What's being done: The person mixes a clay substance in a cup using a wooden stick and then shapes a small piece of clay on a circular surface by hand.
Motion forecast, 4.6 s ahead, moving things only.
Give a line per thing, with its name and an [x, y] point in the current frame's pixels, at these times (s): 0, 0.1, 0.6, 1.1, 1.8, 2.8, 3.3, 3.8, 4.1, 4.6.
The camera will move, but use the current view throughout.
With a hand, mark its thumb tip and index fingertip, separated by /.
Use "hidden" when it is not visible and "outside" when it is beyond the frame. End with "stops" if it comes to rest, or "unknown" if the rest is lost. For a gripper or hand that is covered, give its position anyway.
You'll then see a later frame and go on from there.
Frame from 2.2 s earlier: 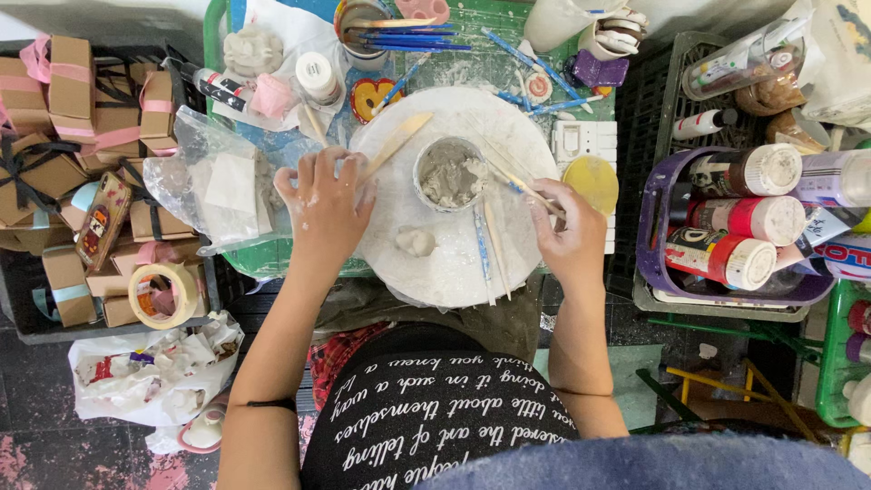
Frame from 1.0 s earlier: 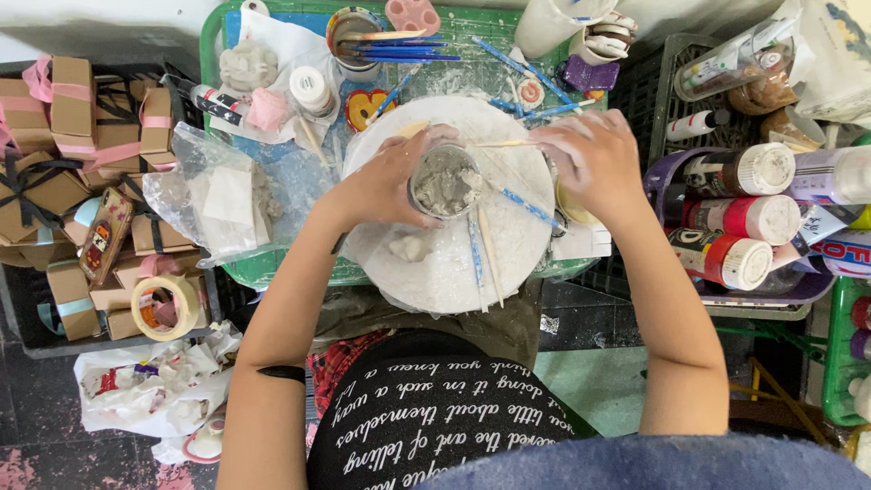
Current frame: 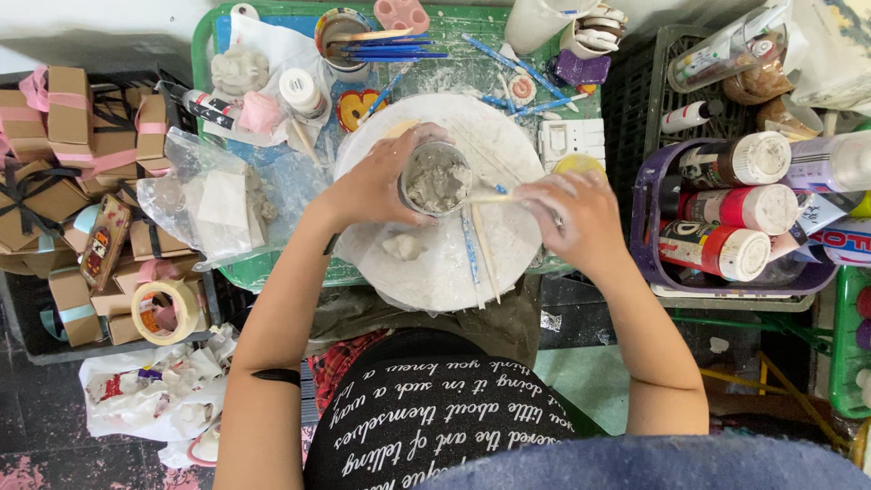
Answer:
clear cup of grey clay: [437, 178] [437, 178] [445, 178] [452, 180] [460, 187] [457, 183] [445, 178] stops
wooden modelling stick: [498, 199] [502, 174] [492, 165] [504, 199] [504, 185] [483, 188] [465, 171] [504, 174] [528, 174] [502, 174]
left hand: [429, 227]/[440, 131] [429, 225]/[443, 137] [442, 223]/[454, 133] [448, 225]/[456, 132] [453, 235]/[468, 138] [445, 232]/[466, 143] [434, 223]/[448, 140] stops
right hand: [527, 201]/[520, 195] [537, 178]/[527, 171] [539, 180]/[515, 159] [539, 206]/[523, 199] [535, 216]/[518, 183] [502, 190]/[496, 183] [515, 193]/[486, 174] [550, 199]/[524, 183] [570, 199]/[548, 184] [530, 178]/[523, 167]

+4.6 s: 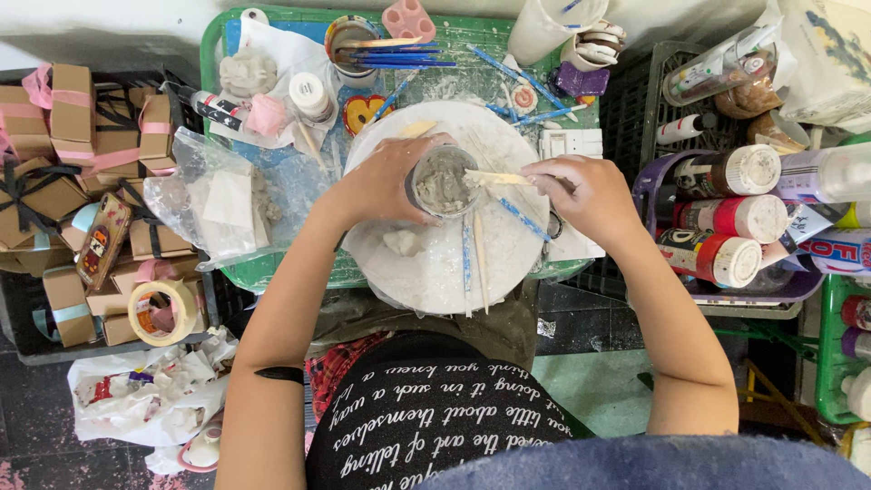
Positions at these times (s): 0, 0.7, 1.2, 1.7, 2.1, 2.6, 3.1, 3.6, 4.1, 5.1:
clear cup of grey clay: [445, 181] [444, 182] [447, 183] [447, 180] [447, 180] [447, 180] [447, 180] [425, 160] [368, 184] [431, 238]
wooden modelling stick: [506, 178] [497, 186] [550, 176] [519, 167] [513, 163] [350, 228] stops
flat wooden knife spatula: [412, 131] [412, 131] [412, 131] [401, 145] [375, 128] [498, 153] [527, 172] [538, 174] [568, 194] [558, 241]
left hand: [435, 225]/[450, 139] [434, 228]/[452, 142] [434, 228]/[453, 144] [387, 169]/[375, 146] [358, 160]/[354, 144] [464, 207]/[458, 182] [409, 218]/[436, 145] [417, 210]/[424, 122] [377, 229]/[355, 145] [428, 279]/[417, 199]
right hand: [532, 182]/[526, 172] [542, 193]/[527, 185] [592, 189]/[578, 184] [535, 182]/[537, 168] [531, 185]/[534, 167] [480, 179]/[468, 169] [537, 190]/[530, 165] [553, 192]/[557, 178] [570, 207]/[578, 197] [568, 256]/[555, 245]

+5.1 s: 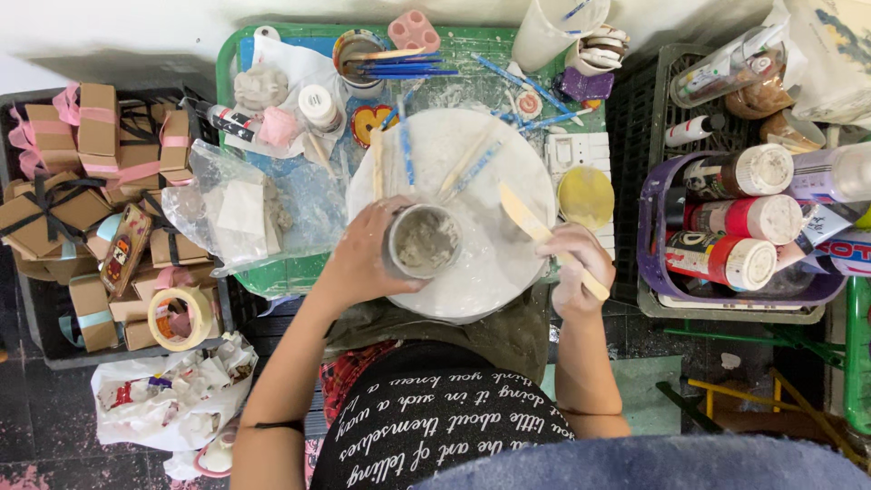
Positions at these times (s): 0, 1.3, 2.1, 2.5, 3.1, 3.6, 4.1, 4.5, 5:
clear cup of grey clay: [422, 241] [441, 271] [447, 274] stops
flat wooden knife spatula: [551, 242] [482, 271] [497, 294] [497, 282] [491, 298] [519, 251] [543, 257] [567, 266] [547, 268]
round white turntable: [452, 214] [438, 224] stops
left hand: [423, 283]/[411, 205] [449, 303]/[440, 220] stops
right hand: [562, 257]/[548, 246] [479, 280]/[477, 273] [498, 311]/[490, 305] [505, 274]/[496, 273] [478, 312]/[479, 303] [529, 241]/[516, 242] [561, 248]/[546, 248] [597, 284]/[585, 268] [576, 274]/[556, 271]

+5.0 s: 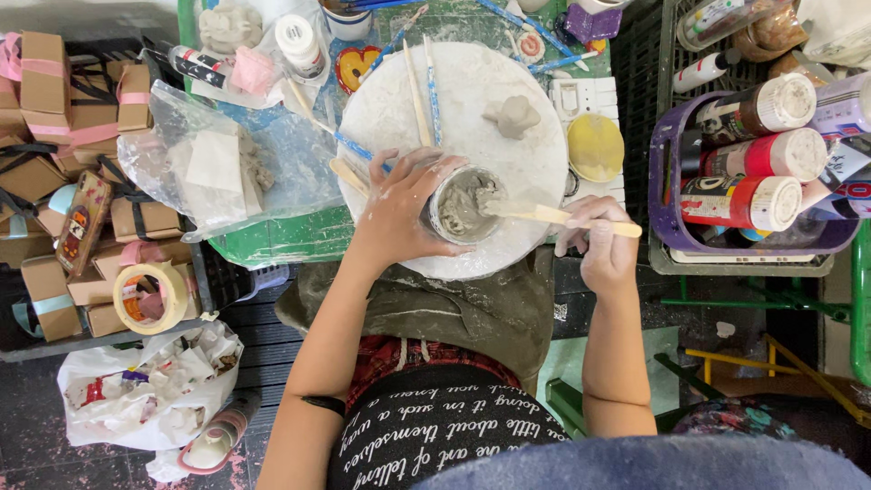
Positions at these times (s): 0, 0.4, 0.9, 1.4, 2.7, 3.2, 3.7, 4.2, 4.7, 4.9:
flat wooden knife spatula: [565, 218] [595, 209] [538, 199] [520, 182] [538, 227] [515, 245] [526, 217] [513, 222] [547, 227] [554, 232]
right hand: [599, 220]/[576, 220] [640, 217]/[612, 215] [554, 206]/[542, 198] [518, 154]/[520, 169] [542, 224]/[535, 223] [513, 244]/[504, 238] [528, 198]/[518, 208] [513, 209]/[502, 220] [553, 223]/[540, 221] [570, 230]/[555, 220]

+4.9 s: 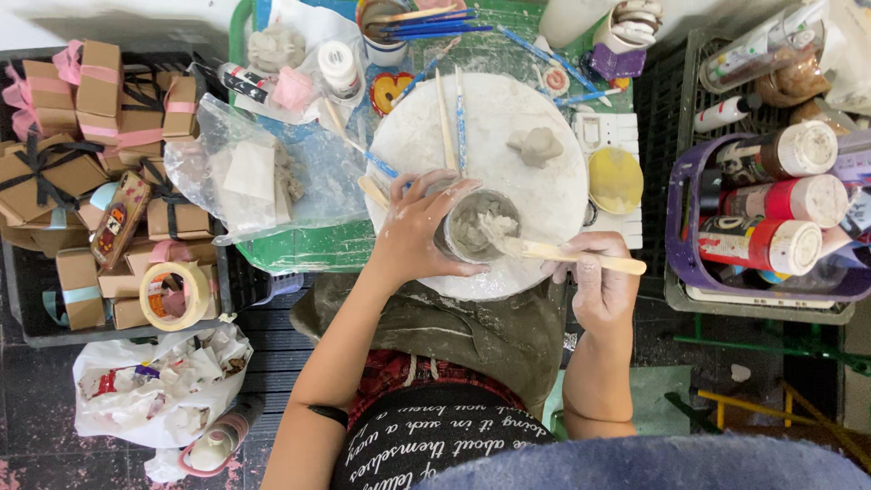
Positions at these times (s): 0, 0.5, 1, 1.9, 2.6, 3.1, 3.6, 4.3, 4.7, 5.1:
flat wooden knife spatula: [572, 256] [568, 251] [521, 265] [584, 209] [574, 232] [599, 205] [549, 195] [499, 169] stops
right hand: [588, 255]/[574, 244] [596, 252]/[573, 243] [519, 269]/[517, 260] [599, 214]/[585, 217] [598, 218]/[582, 229] [628, 211]/[611, 213] [522, 199]/[539, 194] [548, 229]/[539, 187] [553, 253]/[543, 213] [537, 283]/[542, 236]

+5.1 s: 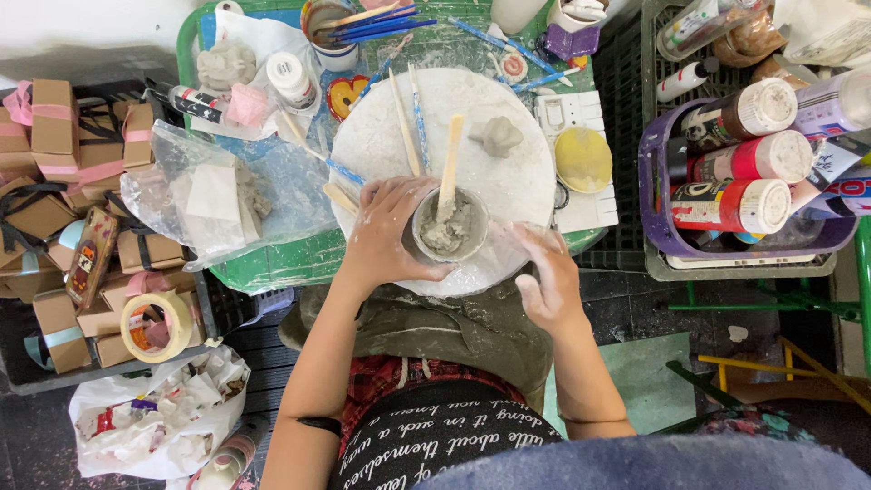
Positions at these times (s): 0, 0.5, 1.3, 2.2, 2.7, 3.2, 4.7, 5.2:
flat wooden knife spatula: [450, 167] [450, 167] [450, 167] [450, 167] [450, 167] [450, 167] [517, 203] [524, 236]
left hand: [446, 268]/[435, 184] [453, 269]/[431, 187] [463, 268]/[433, 187] [461, 267]/[433, 187] [473, 265]/[426, 188] [470, 265]/[425, 191] [453, 270]/[442, 187] [462, 270]/[437, 188]
right hand: [516, 274]/[517, 226] [516, 293]/[515, 242] [552, 290]/[520, 215] [535, 270]/[528, 230] [497, 287]/[522, 233] [552, 277]/[554, 232] [526, 204]/[536, 200] [549, 223]/[538, 226]

